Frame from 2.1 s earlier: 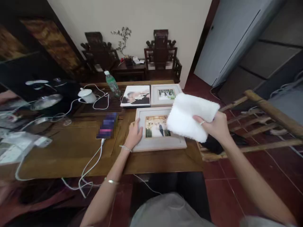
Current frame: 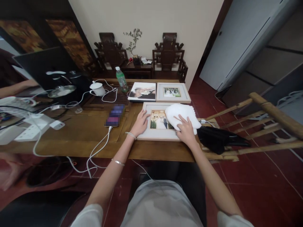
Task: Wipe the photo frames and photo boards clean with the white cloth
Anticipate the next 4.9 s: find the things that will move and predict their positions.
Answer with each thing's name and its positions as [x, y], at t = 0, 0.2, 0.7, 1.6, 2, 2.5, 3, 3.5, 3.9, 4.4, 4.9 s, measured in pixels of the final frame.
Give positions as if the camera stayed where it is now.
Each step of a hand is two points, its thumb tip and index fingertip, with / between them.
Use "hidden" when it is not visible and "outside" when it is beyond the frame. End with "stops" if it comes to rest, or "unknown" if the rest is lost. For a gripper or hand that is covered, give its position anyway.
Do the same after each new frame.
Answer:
white cloth: [183, 117] [183, 117] [178, 102] [185, 116] [183, 119] [182, 116] [182, 118] [183, 120] [182, 120] [182, 121] [179, 110]
right hand: [179, 132]/[175, 132] [180, 131]/[175, 131] [175, 114]/[168, 113] [182, 126]/[176, 125] [183, 131]/[175, 128] [177, 127]/[173, 125] [177, 127]/[171, 124] [177, 132]/[173, 130] [176, 131]/[170, 127] [176, 131]/[170, 128] [179, 119]/[170, 119]

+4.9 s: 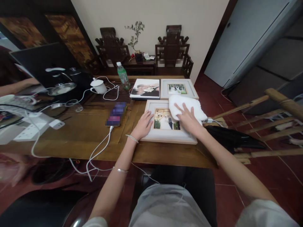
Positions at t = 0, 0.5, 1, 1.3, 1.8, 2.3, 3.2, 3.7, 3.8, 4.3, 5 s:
white cloth: [187, 108] [189, 125] [185, 104] [185, 112] [176, 131] [179, 108] [165, 107] [186, 126] [193, 128] [169, 129] [172, 128]
left hand: [153, 121]/[155, 115] [153, 120]/[154, 114] [152, 120]/[154, 114] [152, 120]/[154, 114] [152, 120]/[154, 114] [152, 120]/[154, 114] [152, 116]/[151, 109] [154, 118]/[153, 112] [154, 118]/[153, 112] [152, 117]/[154, 113] [151, 120]/[154, 115]
right hand: [186, 119]/[177, 119] [186, 138]/[176, 137] [180, 115]/[173, 112] [179, 123]/[173, 120] [174, 147]/[163, 144] [174, 121]/[167, 119] [153, 116]/[151, 113] [178, 139]/[174, 141] [182, 140]/[179, 142] [153, 139]/[154, 139] [156, 139]/[157, 140]

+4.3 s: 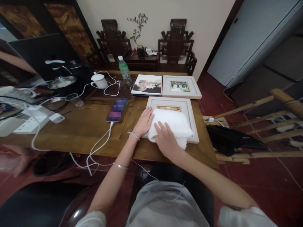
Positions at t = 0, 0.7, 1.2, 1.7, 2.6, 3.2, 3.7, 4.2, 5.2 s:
white cloth: [170, 127] [173, 127] [209, 131] [198, 106] [187, 101] [185, 100] [208, 128] [190, 102] [184, 104]
left hand: [154, 115]/[155, 111] [153, 117]/[155, 112] [148, 120]/[157, 114] [148, 121]/[158, 115] [149, 120]/[155, 112] stops
right hand: [154, 137]/[154, 137] [157, 137]/[158, 138] [197, 143]/[192, 146] [193, 115]/[186, 114] [181, 109]/[175, 107] [178, 105]/[172, 106] [199, 141]/[191, 140] [183, 110]/[180, 107] [179, 113]/[172, 111]

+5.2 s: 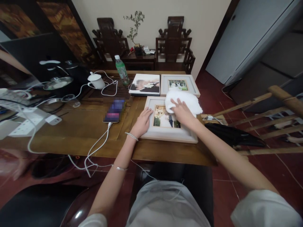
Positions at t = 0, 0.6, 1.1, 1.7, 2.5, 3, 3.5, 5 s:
white cloth: [183, 103] [184, 130] [185, 99] [178, 125] [186, 128] [182, 103] [179, 131] [173, 112]
right hand: [177, 112]/[171, 110] [178, 141]/[173, 145] [179, 108]/[174, 106] [173, 135]/[166, 136] [173, 135]/[171, 138] [176, 113]/[170, 112] [173, 141]/[168, 145] [172, 121]/[161, 121]

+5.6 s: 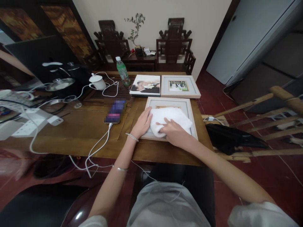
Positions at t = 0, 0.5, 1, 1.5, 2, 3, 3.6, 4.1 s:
white cloth: [170, 122] [170, 112] [168, 112] [177, 119] [187, 110] [185, 108] [186, 111] [186, 124]
left hand: [152, 114]/[152, 108] [152, 114]/[153, 107] [151, 114]/[152, 106] [151, 114]/[153, 108] [153, 118]/[154, 112] stops
right hand: [169, 132]/[160, 133] [165, 122]/[159, 123] [163, 122]/[157, 121] [178, 131]/[168, 133] [182, 120]/[175, 119] [185, 119]/[177, 119] [187, 123]/[176, 120] [188, 138]/[176, 136]

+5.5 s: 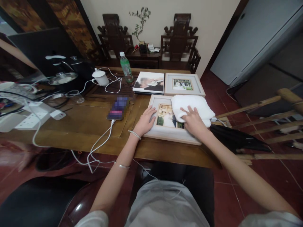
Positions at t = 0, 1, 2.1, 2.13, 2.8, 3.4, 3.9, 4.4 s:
white cloth: [192, 110] [191, 119] [187, 124] [187, 123] [188, 120] [189, 109] [189, 119] [189, 117]
right hand: [188, 122]/[181, 119] [188, 132]/[179, 129] [186, 138]/[175, 135] [186, 137]/[175, 133] [186, 134]/[177, 132] [186, 118]/[179, 115] [190, 133]/[179, 131] [188, 130]/[179, 128]

